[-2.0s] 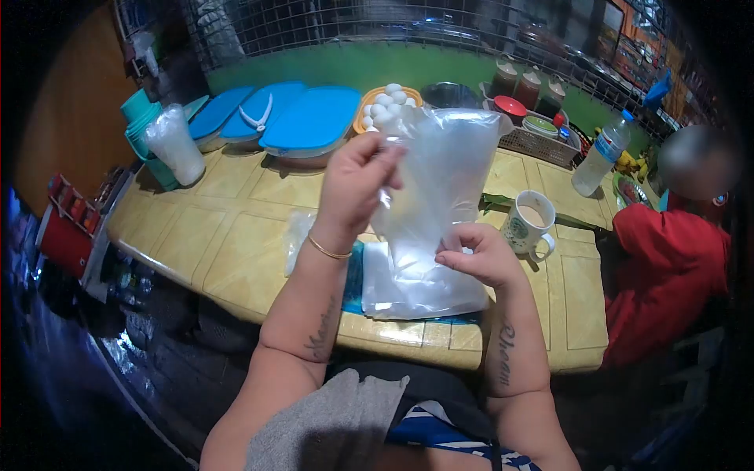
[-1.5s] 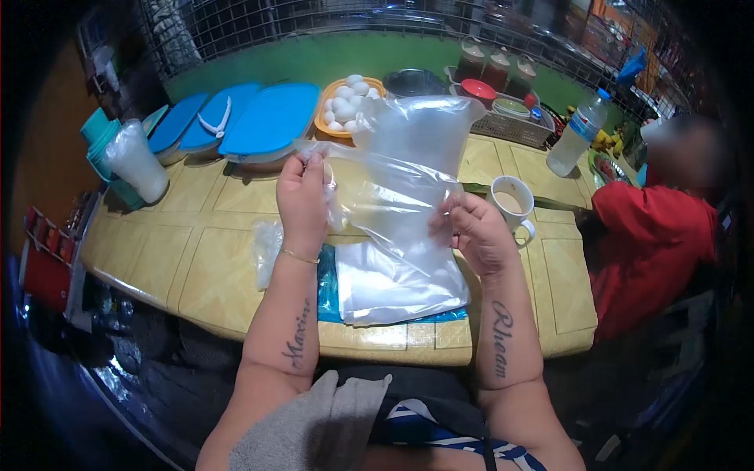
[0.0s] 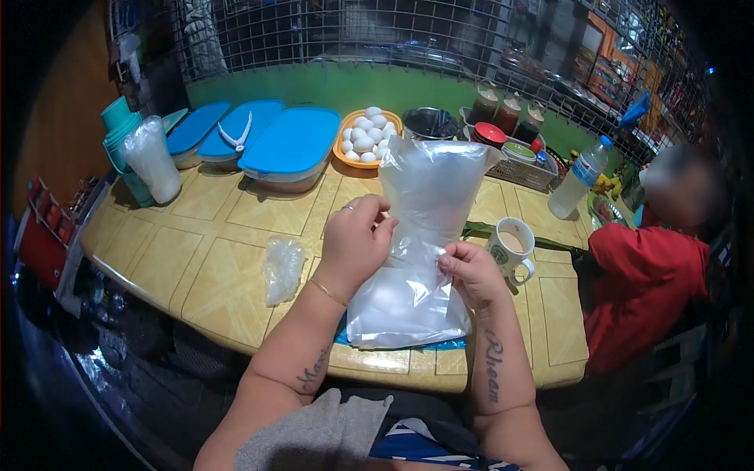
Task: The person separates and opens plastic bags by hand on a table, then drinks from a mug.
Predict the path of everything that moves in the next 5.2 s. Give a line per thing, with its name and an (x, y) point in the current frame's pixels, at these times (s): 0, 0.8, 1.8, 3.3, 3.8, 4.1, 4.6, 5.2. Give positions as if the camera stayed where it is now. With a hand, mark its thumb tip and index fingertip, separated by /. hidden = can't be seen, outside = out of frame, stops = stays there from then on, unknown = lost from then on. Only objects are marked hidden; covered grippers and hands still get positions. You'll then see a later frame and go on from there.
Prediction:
clear plastic bag: (410, 277) (415, 256) (441, 271) (440, 200) (440, 199) (444, 199) (441, 193) (437, 191)
left hand: (400, 228)/(388, 215) (395, 236)/(383, 211) (385, 233)/(404, 218) (410, 249)/(398, 223) (412, 252)/(399, 228) (415, 256)/(400, 233) (405, 267)/(395, 246) (406, 269)/(390, 242)
right hand: (440, 262)/(441, 258) (504, 232)/(496, 237) (522, 242)/(507, 211) (473, 223)/(474, 216) (473, 231)/(477, 221) (482, 228)/(484, 221) (460, 241)/(455, 226) (463, 226)/(453, 226)

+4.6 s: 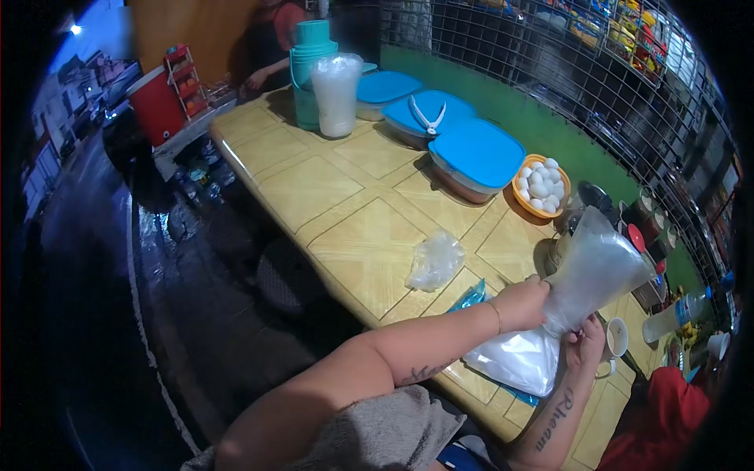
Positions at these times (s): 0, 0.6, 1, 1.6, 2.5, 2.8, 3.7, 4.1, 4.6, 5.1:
left hand: (540, 318)/(540, 297) (536, 320)/(534, 291) (537, 317)/(539, 285) (536, 320)/(537, 291) (534, 318)/(539, 294) (533, 320)/(538, 293) (534, 320)/(537, 294) (556, 301)/(549, 266) (553, 304)/(547, 283) (534, 294)/(529, 284)
right hand: (582, 319)/(583, 305) (591, 309)/(584, 304) (588, 310)/(580, 306) (587, 313)/(579, 306) (563, 322)/(572, 304) (561, 320)/(571, 303) (568, 320)/(575, 313) (564, 326)/(586, 301) (559, 320)/(571, 303) (560, 339)/(576, 334)

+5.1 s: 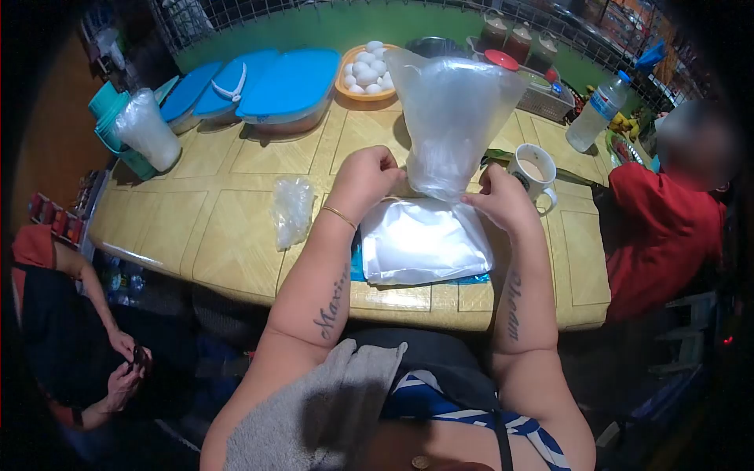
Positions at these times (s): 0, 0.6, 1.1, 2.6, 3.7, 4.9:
clear plastic bag: hidden (421, 235) (438, 224) (514, 204) (535, 184) (450, 117)
left hand: (401, 175)/(391, 169) (419, 178)/(405, 183) (427, 197)/(426, 177) (430, 179)/(433, 183) (394, 96)/(434, 107) (404, 165)/(407, 153)
right hand: (466, 202)/(483, 185) (434, 239)/(433, 230) (433, 224)/(442, 210) (508, 175)/(505, 185) (589, 116)/(563, 75) (486, 155)/(473, 143)

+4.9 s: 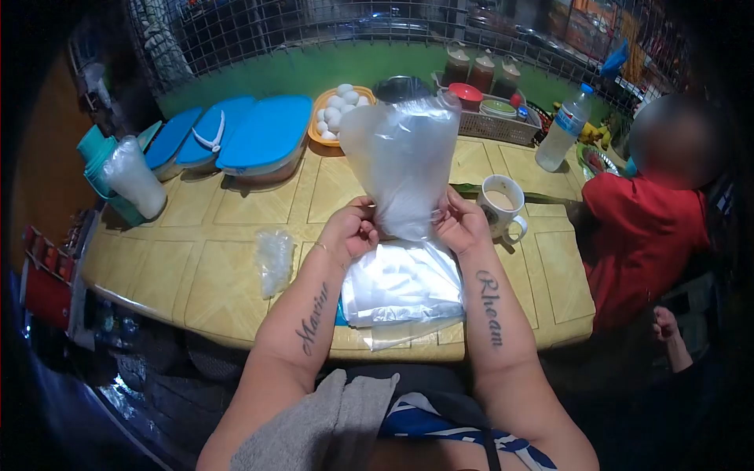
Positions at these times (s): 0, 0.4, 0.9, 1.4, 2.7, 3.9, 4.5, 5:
clear plastic bag: hidden hidden hidden (406, 281) (406, 259) (399, 251) (428, 246) (447, 200)
left hand: (375, 210)/(377, 197) (370, 197)/(371, 192) (394, 208)/(380, 192) (402, 265)/(386, 257) (396, 204)/(390, 210) (361, 193)/(367, 201) (387, 232)/(403, 219) (366, 171)/(385, 114)
right hand: (452, 192)/(440, 181) (439, 206)/(440, 197) (411, 217)/(420, 192) (424, 218)/(443, 231) (434, 219)/(438, 205) (454, 270)/(456, 260) (525, 198)/(503, 199) (531, 130)/(508, 101)

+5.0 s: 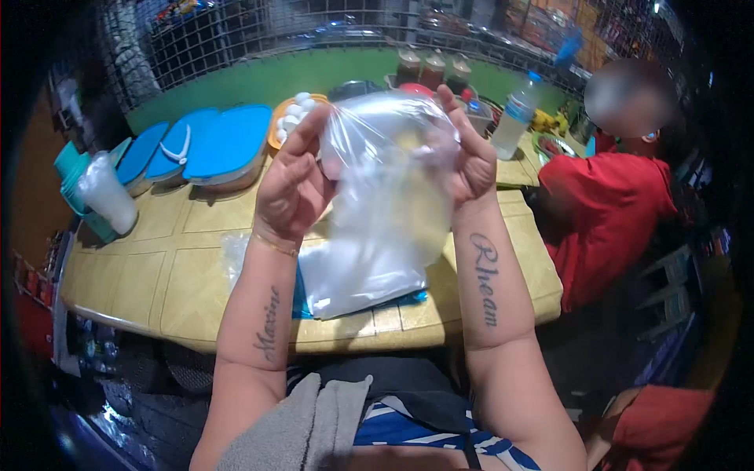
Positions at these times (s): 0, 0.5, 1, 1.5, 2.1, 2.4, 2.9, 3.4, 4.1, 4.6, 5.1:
clear plastic bag: (386, 183) (362, 147) (361, 158) (349, 152) (356, 147) (357, 146) (358, 144) (363, 154) (358, 146) stops
clear plastic bag: hidden hidden hidden hidden hidden hidden hidden (347, 272) (344, 268) (341, 257) (347, 247)
left hand: (309, 161)/(327, 112) (305, 155)/(324, 133) (336, 190)/(341, 176) (329, 213)/(338, 197) (343, 198)/(334, 176) (351, 202)/(341, 179) (345, 206)/(341, 183) (334, 185)/(320, 173) (346, 202)/(338, 205) (347, 225)/(341, 220) (343, 216)/(337, 217)
right hand: (462, 111)/(441, 90) (426, 128)/(399, 125) (406, 181)/(398, 172) (388, 205)/(383, 198) (360, 209)/(382, 178) (361, 214)/(379, 177) (378, 189)/(390, 166) (367, 248)/(366, 244) (366, 256)/(368, 243) (368, 244)/(362, 222) (373, 242)/(382, 230)

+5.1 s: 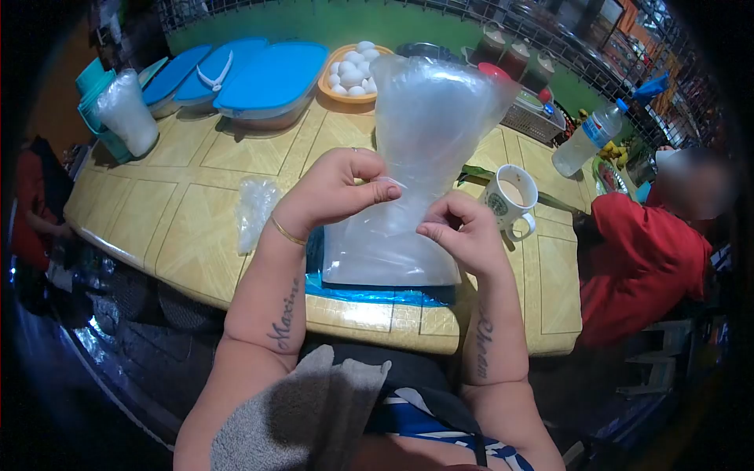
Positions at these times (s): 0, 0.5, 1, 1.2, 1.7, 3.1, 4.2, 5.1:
clear plastic bag: (389, 235) (397, 243) (396, 236) (416, 239) (455, 154) (426, 134) (433, 116) (434, 119)
left hand: (394, 197)/(385, 195) (420, 225)/(430, 177) (397, 231)/(390, 217) (392, 249)/(385, 234) (328, 98)/(383, 56) (379, 147)/(378, 141) (405, 199)/(399, 172) (410, 197)/(397, 168)
right hand: (420, 235)/(432, 223) (428, 245)/(445, 229) (470, 249)/(477, 241) (537, 240)/(523, 235) (566, 113)/(542, 68) (456, 179)/(453, 165) (416, 186)/(427, 162) (416, 187)/(424, 163)

